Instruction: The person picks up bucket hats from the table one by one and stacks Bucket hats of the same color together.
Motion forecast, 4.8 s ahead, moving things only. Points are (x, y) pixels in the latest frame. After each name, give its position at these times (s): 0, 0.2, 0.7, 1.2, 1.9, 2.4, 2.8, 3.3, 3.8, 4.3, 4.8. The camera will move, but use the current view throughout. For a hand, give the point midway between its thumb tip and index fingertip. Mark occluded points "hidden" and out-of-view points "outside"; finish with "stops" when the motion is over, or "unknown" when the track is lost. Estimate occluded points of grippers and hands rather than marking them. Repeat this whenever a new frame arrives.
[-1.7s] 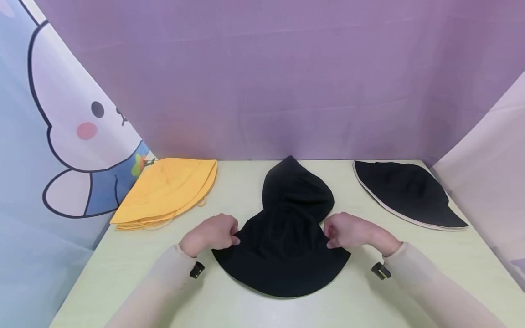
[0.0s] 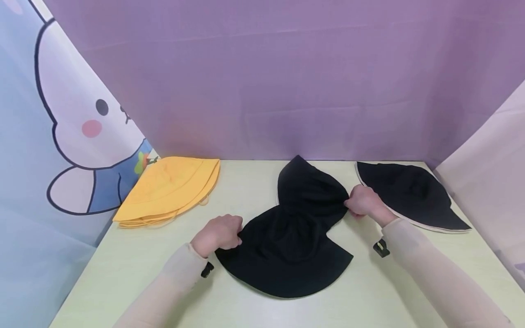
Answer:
black bucket hat with pale lining: (313, 191) (320, 193) (333, 199) (332, 198) (331, 198) (332, 198) (329, 196) (326, 195) (324, 193) (321, 191) (312, 184)
left hand: (237, 239) (237, 239) (236, 238) (236, 239) (235, 238) (235, 239) (236, 233) (264, 198) (273, 183) (273, 179) (260, 174)
right hand: (351, 206) (358, 203) (369, 194) (366, 221) (353, 244) (377, 224) (377, 209) (376, 207) (373, 206) (370, 201) (366, 188)

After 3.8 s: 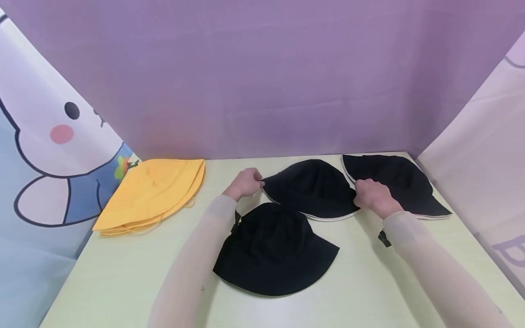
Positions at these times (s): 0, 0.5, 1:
black bucket hat with pale lining: (311, 189) (309, 186) (299, 180)
left hand: (260, 181) (260, 177) (246, 173)
right hand: (359, 199) (356, 194) (352, 182)

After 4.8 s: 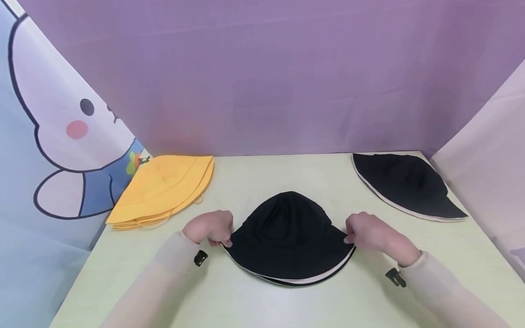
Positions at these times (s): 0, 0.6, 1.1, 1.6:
right hand: (348, 242) (354, 200) (370, 184) (369, 185)

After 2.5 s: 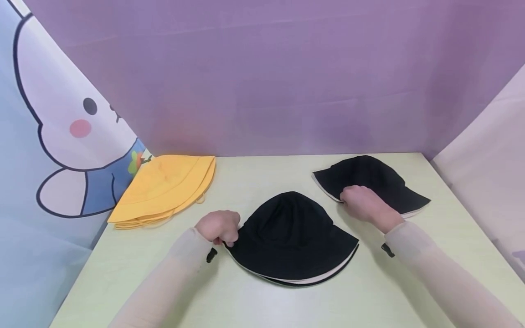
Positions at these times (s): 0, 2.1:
left hand: (226, 239) (253, 218)

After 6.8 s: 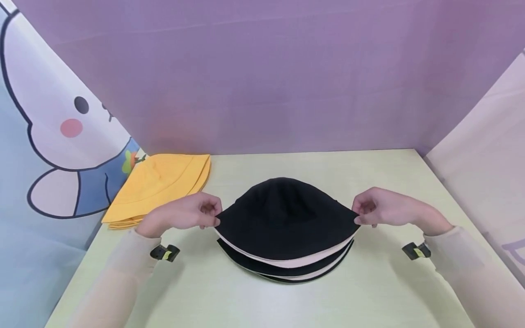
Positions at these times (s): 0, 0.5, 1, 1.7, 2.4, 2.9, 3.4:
black bucket hat with pale lining: (285, 220) (286, 230) (286, 231) (286, 232) (288, 230) (290, 214) (292, 195)
left hand: (215, 222) (215, 236) (218, 237) (227, 233) (253, 239) (257, 224) (262, 203)
right hand: (357, 223) (356, 235) (351, 238) (340, 232) (319, 236) (320, 220) (320, 202)

